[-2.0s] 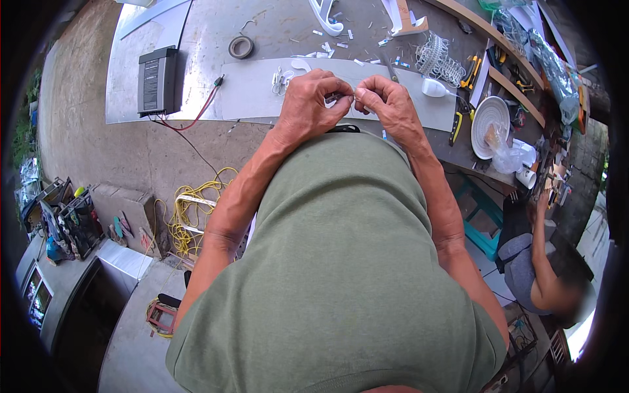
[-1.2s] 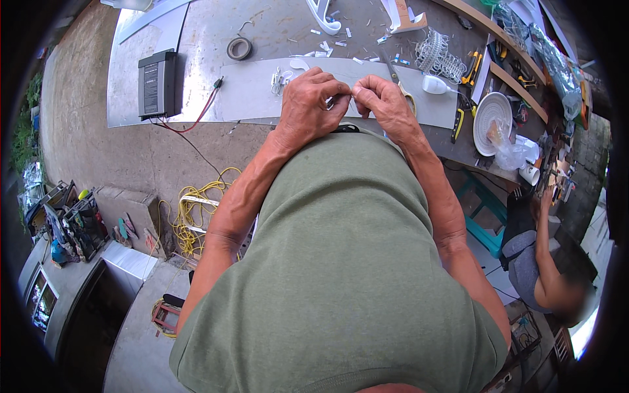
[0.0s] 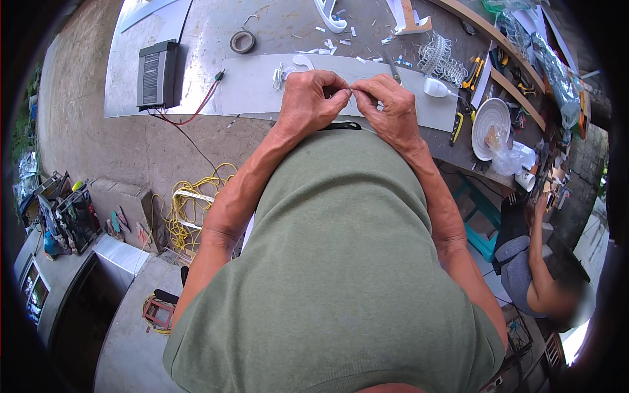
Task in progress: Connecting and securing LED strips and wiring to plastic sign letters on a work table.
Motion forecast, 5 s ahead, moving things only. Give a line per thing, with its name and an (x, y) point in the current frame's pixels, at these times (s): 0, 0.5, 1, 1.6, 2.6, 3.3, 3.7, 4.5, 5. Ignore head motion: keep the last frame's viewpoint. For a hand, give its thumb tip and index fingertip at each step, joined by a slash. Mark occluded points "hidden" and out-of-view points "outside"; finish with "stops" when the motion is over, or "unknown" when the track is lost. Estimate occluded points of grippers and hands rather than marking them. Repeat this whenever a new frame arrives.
small LED strip with thin white wires: (351, 89) (354, 95) (356, 101) (349, 97) (352, 109) (356, 99) (358, 97) (360, 97) (355, 94)
left hand: (347, 93)/(345, 87) (347, 98)/(351, 91) (349, 107)/(352, 102) (343, 99)/(345, 96) (353, 110)/(352, 110) (357, 104)/(354, 94) (354, 99)/(354, 93) (353, 101)/(357, 95) (347, 97)/(347, 90)
right hand: (358, 95)/(357, 87) (359, 94)/(356, 96) (359, 100)/(359, 102) (357, 100)/(357, 91) (356, 107)/(359, 103) (361, 100)/(366, 97) (361, 99)/(366, 96) (364, 93)/(361, 102) (361, 99)/(364, 91)

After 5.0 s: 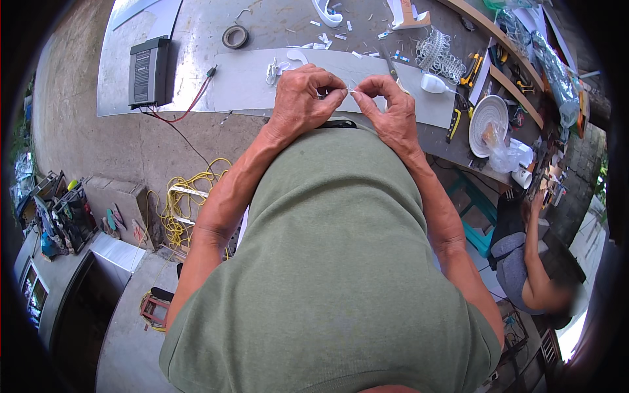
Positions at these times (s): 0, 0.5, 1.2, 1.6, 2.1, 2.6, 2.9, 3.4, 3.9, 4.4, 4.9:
small LED strip with thin white wires: (350, 90) (347, 89) (344, 93) (348, 96) (350, 99) (347, 106) (347, 107) (354, 95) stops
left hand: (342, 93)/(342, 86) (342, 93)/(342, 87) (336, 98)/(335, 92) (341, 97)/(342, 91) (345, 104)/(345, 100) (345, 107)/(344, 107) (345, 109)/(343, 109) (352, 99)/(349, 91) (345, 96)/(349, 91) (347, 100)/(350, 95) (344, 94)/(343, 88)
right hand: (357, 95)/(359, 87) (355, 96)/(353, 86) (350, 97)/(350, 92) (352, 95)/(348, 95) (355, 102)/(352, 92) (353, 110)/(350, 100) (351, 111)/(350, 102) (356, 94)/(357, 95) (359, 87)/(356, 94) (358, 89)/(356, 99) (358, 97)/(361, 91)

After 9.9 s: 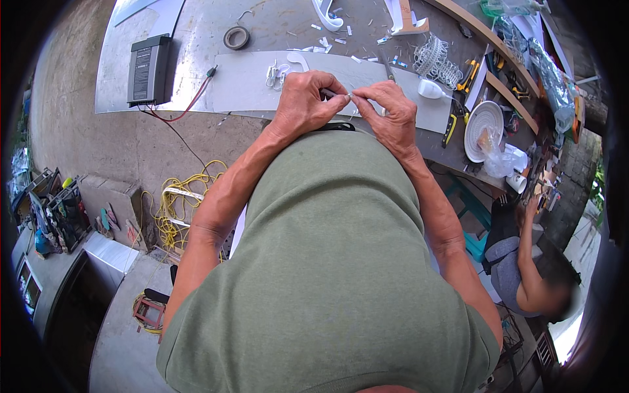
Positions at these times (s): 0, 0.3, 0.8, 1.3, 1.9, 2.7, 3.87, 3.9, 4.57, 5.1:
small LED strip with thin white wires: (350, 95) (350, 96) (353, 101) (351, 104) (353, 104) (351, 102) (347, 106) stops
left hand: (346, 99)/(342, 94) (345, 99)/(343, 93) (347, 101)/(347, 97) (346, 107)/(342, 104) (349, 106)/(347, 104) (350, 105)/(346, 102) (344, 106)/(342, 106) stops
right hand: (356, 102)/(357, 92) (356, 102)/(356, 95) (358, 102)/(353, 103) (357, 108)/(355, 100) (356, 109)/(361, 99) (356, 108)/(355, 97) (353, 108)/(352, 104) stops

